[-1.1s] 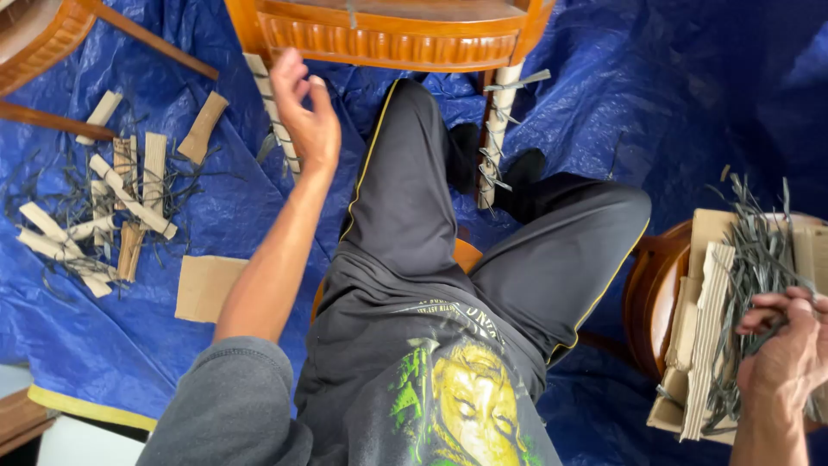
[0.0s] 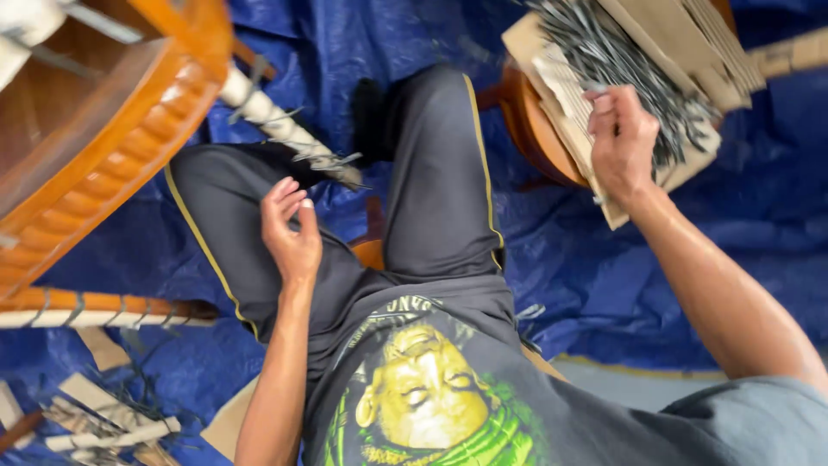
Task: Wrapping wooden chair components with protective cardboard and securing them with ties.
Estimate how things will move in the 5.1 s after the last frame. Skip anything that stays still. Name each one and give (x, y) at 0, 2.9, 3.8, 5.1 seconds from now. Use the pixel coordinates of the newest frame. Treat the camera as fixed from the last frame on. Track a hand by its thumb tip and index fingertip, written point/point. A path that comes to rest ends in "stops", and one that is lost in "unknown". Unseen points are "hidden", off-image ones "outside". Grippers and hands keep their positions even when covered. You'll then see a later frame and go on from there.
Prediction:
ribbed corrugated cardboard strip: (673, 45) hidden (521, 104) (598, 93)
left hand: (305, 200)/(290, 180) (317, 195)/(305, 172) (479, 134)/(466, 120) (541, 129)/(542, 123)

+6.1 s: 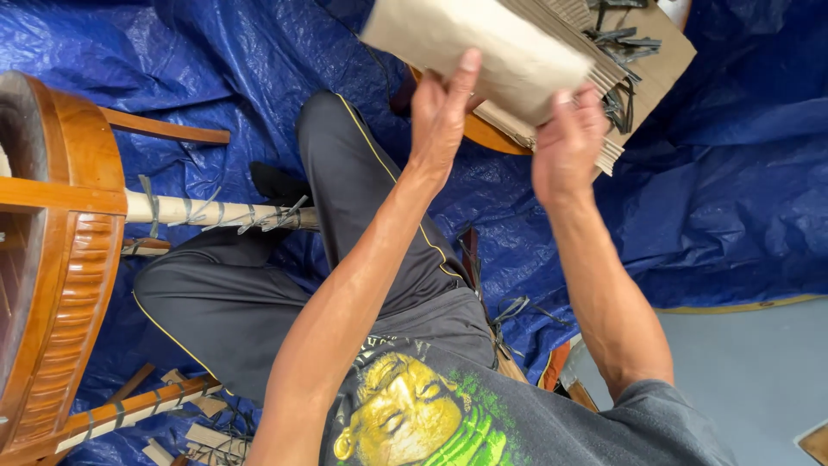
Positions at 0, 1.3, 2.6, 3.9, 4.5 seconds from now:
smooth curled cardboard sheet: (479, 49) (390, 153) (381, 155) (213, 267) (2, 459)
small bunch of gray plastic ties: hidden hidden (591, 59) (166, 201) outside
left hand: (466, 68)/(463, 51) (385, 174)/(392, 153) (379, 175)/(387, 155) (227, 288)/(217, 286) (76, 451)/outside
right hand: (566, 88)/(570, 71) (515, 69)/(525, 48) outside (203, 242)/(219, 247) (43, 441)/(62, 435)

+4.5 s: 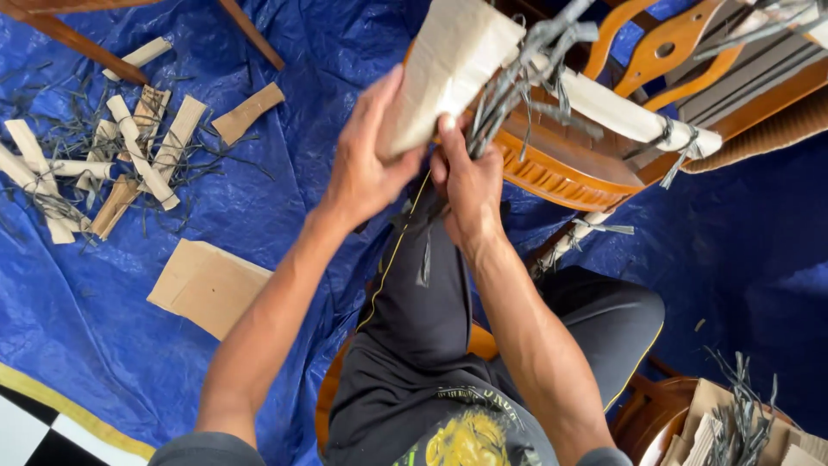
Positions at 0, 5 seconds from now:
smooth curled cardboard sheet: (446, 71) outside
small bunch of gray plastic ties: (515, 80) outside
left hand: (421, 145)/(397, 69) outside
right hand: (451, 120)/(445, 133) outside

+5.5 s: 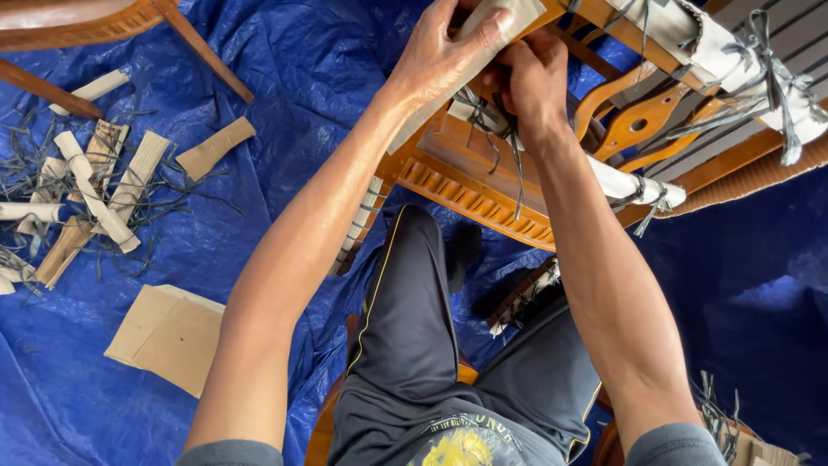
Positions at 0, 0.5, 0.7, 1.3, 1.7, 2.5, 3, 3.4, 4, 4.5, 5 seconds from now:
smooth curled cardboard sheet: (459, 71) (452, 69) (451, 69) (474, 59) (471, 50) (460, 76) (459, 71) (457, 72) (460, 80) stops
small bunch of gray plastic ties: hidden hidden hidden (452, 17) (500, 65) (473, 30) (455, 28) (473, 23) (502, 32) (490, 22) (521, 37)
left hand: (506, 22)/outside outside/(473, 15) outside/(466, 7) (468, 9)/(456, 5) outside/(449, 2) (467, 25)/(465, 9) (480, 21)/(467, 20) (498, 20)/(482, 26) outside (487, 25)/(484, 11) unknown
right hand: (508, 43)/(494, 44) (495, 20)/(483, 39) (491, 24)/(477, 43) (491, 32)/(515, 46) (511, 70)/(492, 51) (496, 52)/(493, 48) (505, 25)/(511, 13) (493, 42)/(497, 16) (517, 22)/(514, 28) (508, 19)/(510, 18) (513, 52)/(522, 13)

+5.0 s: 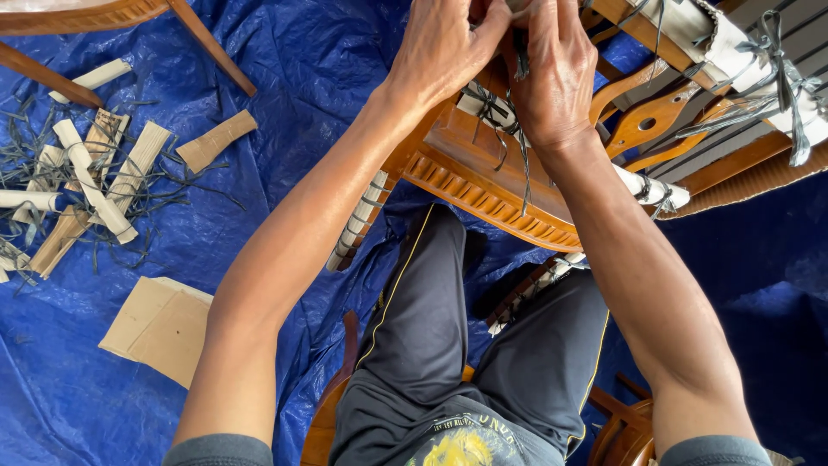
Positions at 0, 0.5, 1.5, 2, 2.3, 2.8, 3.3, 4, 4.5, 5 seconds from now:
small bunch of gray plastic ties: (517, 26) (522, 24) (498, 19) (502, 28) (506, 24) (499, 12) (483, 6) (458, 13) (492, 10) (490, 8)
right hand: (509, 42)/(520, 1) (508, 23)/(522, 20) (527, 55)/(536, 64) (532, 53)/(540, 59) (540, 65)/(544, 65) (529, 11)/(535, 15) (489, 21)/(499, 20) (500, 13)/(496, 18) (489, 23)/(492, 6) outside/(507, 4)

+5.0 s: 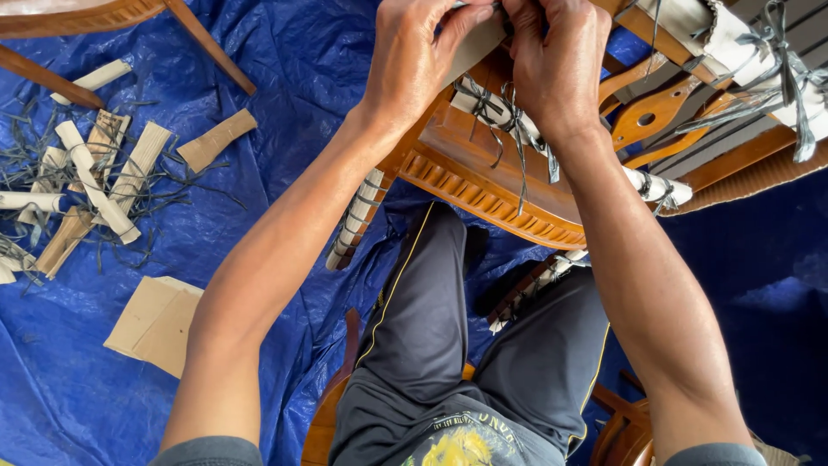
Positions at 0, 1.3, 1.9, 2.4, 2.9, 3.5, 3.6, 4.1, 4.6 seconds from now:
small bunch of gray plastic ties: (492, 5) (483, 12) (479, 17) (478, 12) (501, 5) (490, 4) (491, 5) (491, 8) (482, 22)
left hand: (488, 7)/outside (484, 16)/outside (488, 24)/outside (474, 16)/outside (478, 17)/outside (477, 19)/(475, 4) (477, 19)/(473, 3) (485, 21)/(476, 8) (478, 29)/(468, 27)
right hand: outside (503, 28)/(507, 8) (513, 17)/(506, 17) (507, 15)/(500, 21) (502, 8)/(499, 16) (499, 16)/(505, 17) (502, 16)/(507, 22) (502, 8)/(493, 26) (486, 4)/(483, 9)

